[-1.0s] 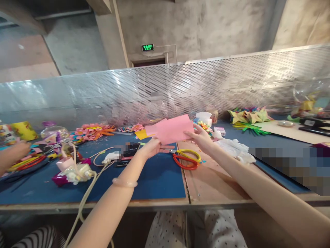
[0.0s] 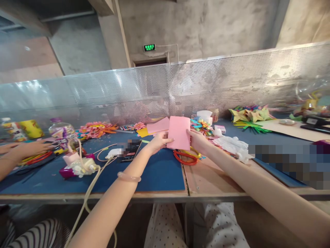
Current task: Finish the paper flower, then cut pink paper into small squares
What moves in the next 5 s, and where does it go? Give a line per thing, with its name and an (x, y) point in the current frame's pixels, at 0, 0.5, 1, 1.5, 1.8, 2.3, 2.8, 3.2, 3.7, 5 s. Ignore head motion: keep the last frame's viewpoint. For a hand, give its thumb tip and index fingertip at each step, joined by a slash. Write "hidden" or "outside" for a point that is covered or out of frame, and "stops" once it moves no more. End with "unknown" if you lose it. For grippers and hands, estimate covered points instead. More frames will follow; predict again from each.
right hand: (186, 130)/(183, 130) (185, 131)/(182, 129) (183, 135)/(184, 130) (184, 135)/(185, 132) (184, 136)/(185, 132) (184, 136)/(186, 132) (184, 137)/(187, 133) (184, 137)/(187, 133) (183, 138)/(184, 134) (185, 135)/(185, 134)

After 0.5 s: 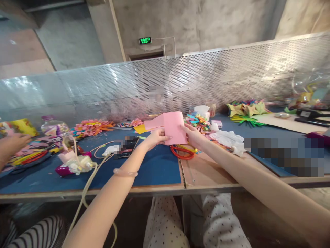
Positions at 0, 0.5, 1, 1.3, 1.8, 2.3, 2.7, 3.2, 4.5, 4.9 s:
left hand: (173, 138)/(173, 133) (170, 133)/(170, 131) (171, 134)/(172, 132) (171, 135)/(172, 133) (171, 135)/(172, 133) (170, 135)/(172, 134) (170, 135)/(171, 135) (171, 135)/(172, 134) (166, 133)/(167, 133) (166, 134)/(167, 133)
right hand: (181, 127)/(179, 125) (180, 131)/(180, 126) (180, 131)/(182, 127) (181, 131)/(182, 127) (181, 132)/(182, 127) (180, 132)/(183, 128) (180, 133)/(183, 128) (180, 134)/(181, 129) (181, 130)/(181, 130) (182, 130)/(182, 129)

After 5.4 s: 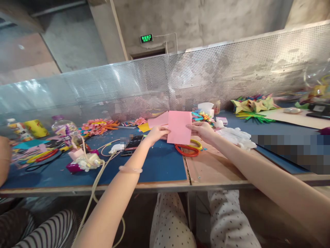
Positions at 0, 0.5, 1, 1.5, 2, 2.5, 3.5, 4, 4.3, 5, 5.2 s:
large pink paper sheet: (179, 127) (180, 130) (182, 131) (183, 133) (183, 134) (185, 135) (184, 136) (180, 135) (176, 129) (175, 127) (175, 126)
left hand: (171, 133)/(172, 132) (172, 134)/(173, 133) (173, 135)/(174, 135) (174, 136)/(174, 137) (174, 137)/(174, 138) (159, 128)/(156, 125) (156, 125)/(153, 127) (173, 133)/(173, 134) (169, 129)/(170, 130) (167, 126)/(169, 127) (167, 126)/(168, 127)
right hand: (187, 127)/(186, 127) (188, 125)/(187, 125) (189, 123)/(189, 124) (192, 121)/(190, 123) (194, 120)/(192, 122) (196, 120)/(195, 120) (193, 121)/(191, 122) (191, 120)/(188, 123) (184, 129)/(183, 133) (183, 132)/(181, 134) (183, 133)/(181, 135)

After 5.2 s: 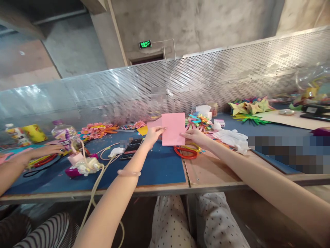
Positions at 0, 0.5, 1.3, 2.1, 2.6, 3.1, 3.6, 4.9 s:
red and yellow handled scissors: (185, 150) (185, 150) (185, 150) (185, 150) (185, 150) (185, 150) (185, 150) (184, 140)
large pink paper sheet: (173, 129) (173, 128) (169, 124) (171, 124) (176, 128) (174, 126) (171, 126) (158, 117)
left hand: (166, 129)/(167, 130) (165, 128)/(166, 129) (162, 125)/(164, 125) (169, 130)/(169, 129) (170, 132)/(171, 130) (161, 128)/(161, 130) (158, 131)/(157, 130) (148, 125)/(148, 125)
right hand: (181, 135)/(180, 137) (180, 138)/(180, 139) (179, 138)/(179, 139) (181, 130)/(181, 125) (177, 136)/(176, 130) (186, 128)/(185, 127) (186, 131)/(187, 133) (182, 142)/(183, 136)

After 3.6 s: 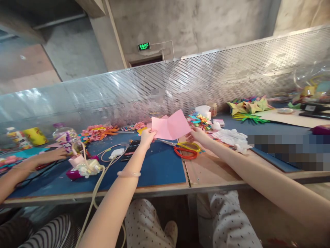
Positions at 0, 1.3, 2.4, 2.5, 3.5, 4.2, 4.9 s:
red and yellow handled scissors: (183, 149) (182, 141) (192, 126) (191, 124) (189, 137) (188, 131) (189, 130)
large pink paper sheet: (171, 127) (158, 118) (151, 128) (153, 126) (153, 115) (150, 114) (157, 109)
left hand: (157, 132)/(157, 131) (148, 126)/(148, 126) (148, 131)/(147, 130) (149, 131)/(149, 129) (143, 125)/(142, 125) (148, 120)/(148, 121) (148, 122)/(147, 122)
right hand: (186, 131)/(186, 134) (182, 143)/(183, 136) (187, 125)/(185, 130) (186, 122)/(183, 128) (183, 138)/(188, 141) (183, 136)/(186, 139) (185, 134)/(187, 136)

